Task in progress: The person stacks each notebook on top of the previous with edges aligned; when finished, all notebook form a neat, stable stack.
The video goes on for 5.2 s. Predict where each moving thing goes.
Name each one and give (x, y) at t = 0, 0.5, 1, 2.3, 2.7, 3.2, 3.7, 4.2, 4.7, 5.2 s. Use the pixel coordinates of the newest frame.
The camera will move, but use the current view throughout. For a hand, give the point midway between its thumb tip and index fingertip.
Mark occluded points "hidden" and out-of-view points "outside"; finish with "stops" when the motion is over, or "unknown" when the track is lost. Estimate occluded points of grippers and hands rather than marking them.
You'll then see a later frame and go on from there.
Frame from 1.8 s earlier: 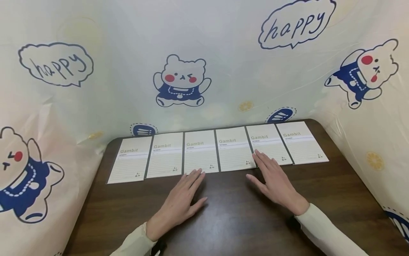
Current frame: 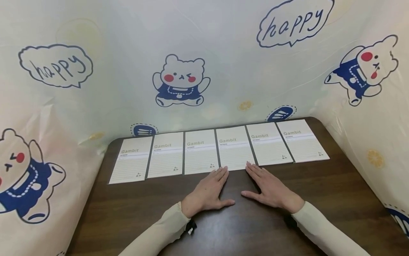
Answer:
white Gambit notebook: (234, 148) (236, 154) (236, 155) (237, 155) (237, 156) (236, 157) (226, 150) (212, 148) (203, 149) (199, 150)
left hand: (226, 187) (226, 195) (218, 179) (211, 173) (216, 175) (213, 175) (203, 171) (189, 169) (180, 167) (175, 166)
right hand: (239, 180) (241, 188) (245, 177) (251, 167) (252, 169) (250, 170) (240, 166) (226, 164) (215, 164) (210, 165)

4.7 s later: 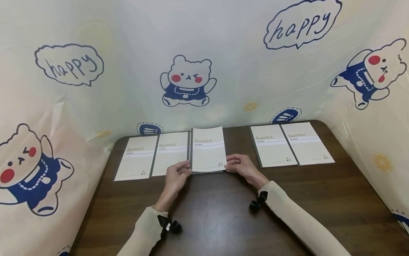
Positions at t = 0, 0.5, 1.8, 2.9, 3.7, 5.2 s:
white Gambit notebook: (273, 145) (273, 145) (273, 145) (273, 145) (273, 144) (264, 150)
left hand: (184, 166) (180, 165) (181, 168) (202, 163) (258, 174) (245, 161)
right hand: (220, 164) (215, 165) (214, 165) (231, 161) (272, 163) (279, 158)

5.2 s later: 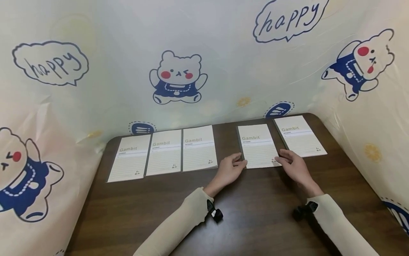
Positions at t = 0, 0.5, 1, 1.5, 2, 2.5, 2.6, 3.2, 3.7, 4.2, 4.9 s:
white Gambit notebook: (258, 146) (258, 147) (257, 150) (248, 147) (227, 144) (203, 144) (200, 144) (198, 146) stops
left hand: (238, 157) (233, 156) (235, 161) (226, 161) (203, 159) (180, 159) (177, 159) (174, 161) (175, 162) (175, 161) (206, 155)
right hand: (272, 153) (272, 156) (270, 160) (262, 158) (239, 155) (215, 153) (212, 153) (207, 157) (208, 158) (209, 157) (239, 156)

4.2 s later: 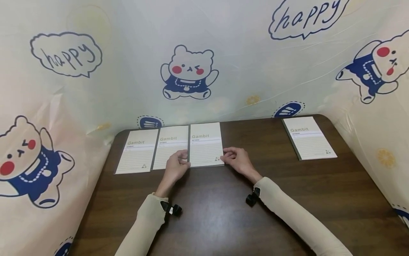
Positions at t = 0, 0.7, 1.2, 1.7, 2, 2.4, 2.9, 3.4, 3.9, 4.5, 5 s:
white Gambit notebook: (309, 137) (309, 137) (309, 137) (309, 137) (309, 137) (309, 137) (303, 139) (290, 142) (283, 144) (283, 144) (283, 147)
left hand: (182, 157) (213, 152) (245, 164) (279, 168) (293, 166) (297, 167) (291, 169) (278, 173) (272, 171) (264, 150) (257, 149)
right hand: (216, 155) (247, 155) (297, 152) (316, 155) (317, 155) (316, 154) (310, 157) (299, 161) (293, 161) (299, 154) (296, 157)

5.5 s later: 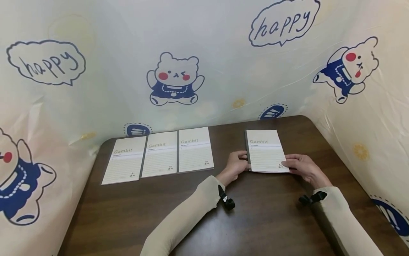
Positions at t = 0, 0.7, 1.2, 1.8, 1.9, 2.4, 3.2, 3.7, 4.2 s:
white Gambit notebook: (266, 151) (248, 147) (231, 147) (210, 146) (207, 146) (198, 147) (194, 148) stops
left hand: (244, 160) (224, 157) (206, 158) (185, 157) (183, 158) (173, 159) (170, 161) stops
right hand: (276, 160) (260, 158) (242, 158) (222, 157) (220, 156) (209, 155) (206, 158) stops

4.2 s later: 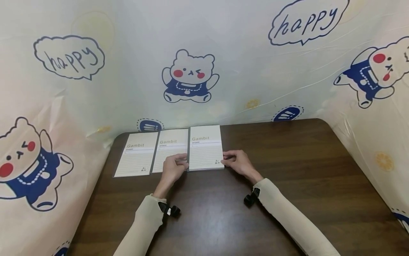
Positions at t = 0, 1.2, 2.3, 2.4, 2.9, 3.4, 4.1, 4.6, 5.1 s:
white Gambit notebook: (171, 150) (171, 150) (171, 150) (171, 150) (171, 150) (170, 162) (169, 167) stops
left hand: (181, 160) (181, 160) (163, 171) (163, 172) (164, 173) (162, 187) (150, 184) (143, 181) (139, 182)
right hand: (216, 158) (215, 158) (173, 179) (173, 181) (172, 184) (172, 199) (177, 189) (184, 182) (182, 180)

